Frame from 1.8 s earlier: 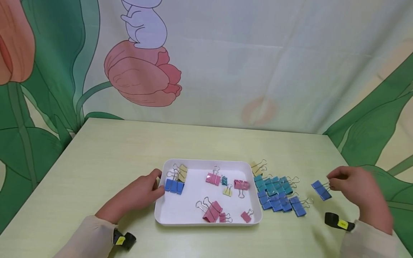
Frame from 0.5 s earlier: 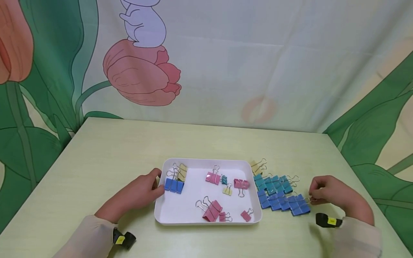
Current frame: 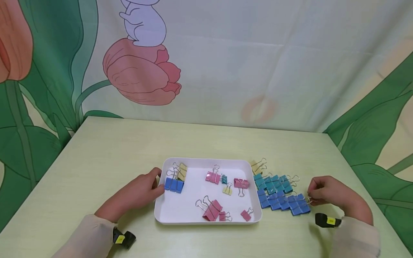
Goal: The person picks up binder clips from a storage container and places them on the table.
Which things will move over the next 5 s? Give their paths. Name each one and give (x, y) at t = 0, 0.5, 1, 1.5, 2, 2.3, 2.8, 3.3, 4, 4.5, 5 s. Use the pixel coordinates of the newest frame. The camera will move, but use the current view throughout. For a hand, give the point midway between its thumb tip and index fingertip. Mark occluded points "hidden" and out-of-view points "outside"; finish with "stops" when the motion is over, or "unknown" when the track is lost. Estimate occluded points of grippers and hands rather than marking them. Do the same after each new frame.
blue binder clip: (174, 185) (174, 185) (174, 185) (174, 185) (174, 185) (174, 185) (174, 185) (174, 185) (174, 193) (174, 200) (176, 202)
right hand: (292, 187) (297, 183) (286, 172) (262, 166) (226, 154) (202, 149) (180, 155) (174, 164) (172, 171) (172, 178) (174, 178)

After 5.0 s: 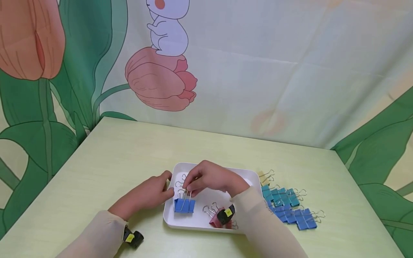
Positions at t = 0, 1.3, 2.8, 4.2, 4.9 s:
blue binder clip: (185, 206) (264, 196) (322, 188) (339, 198) (330, 211)
right hand: (184, 181) (262, 175) (319, 173) (331, 181) (320, 192)

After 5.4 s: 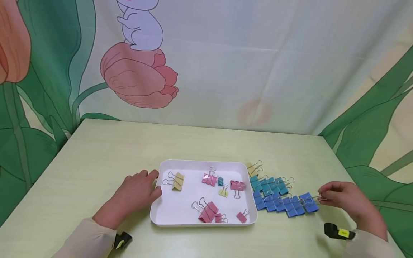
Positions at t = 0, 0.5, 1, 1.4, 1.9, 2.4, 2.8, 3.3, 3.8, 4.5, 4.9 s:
right hand: (303, 186) (301, 188) (300, 182) (301, 174) (278, 167) (248, 168) (226, 164) (212, 173) (206, 178) (210, 178) (211, 176)

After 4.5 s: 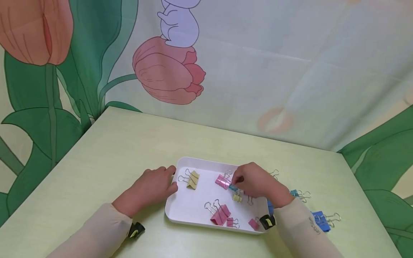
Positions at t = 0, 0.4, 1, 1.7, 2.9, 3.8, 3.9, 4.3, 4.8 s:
small teal binder clip: (233, 188) (236, 187) (236, 185) (244, 179) (292, 183) (314, 189) (313, 191) (309, 195) (305, 200)
right hand: (226, 180) (228, 178) (228, 178) (236, 173) (283, 175) (301, 180) (301, 181) (297, 185) (295, 188)

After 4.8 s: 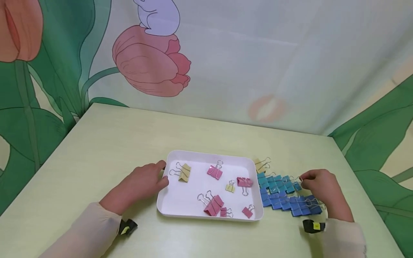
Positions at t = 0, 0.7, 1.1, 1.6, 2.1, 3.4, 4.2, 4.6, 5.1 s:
right hand: (287, 175) (289, 175) (293, 168) (273, 168) (245, 172) (218, 177) (193, 167) (176, 162) (175, 165)

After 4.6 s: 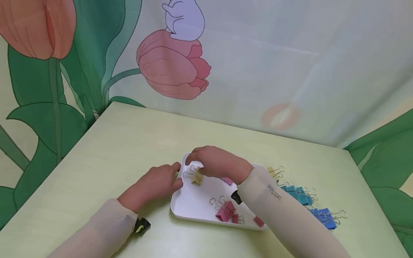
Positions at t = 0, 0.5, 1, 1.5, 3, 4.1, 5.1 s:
large yellow binder clip: (197, 177) (199, 179) (198, 180) (208, 182) (273, 157) (292, 164) (283, 179)
right hand: (190, 164) (189, 167) (195, 169) (205, 169) (274, 148) (288, 155) (278, 164)

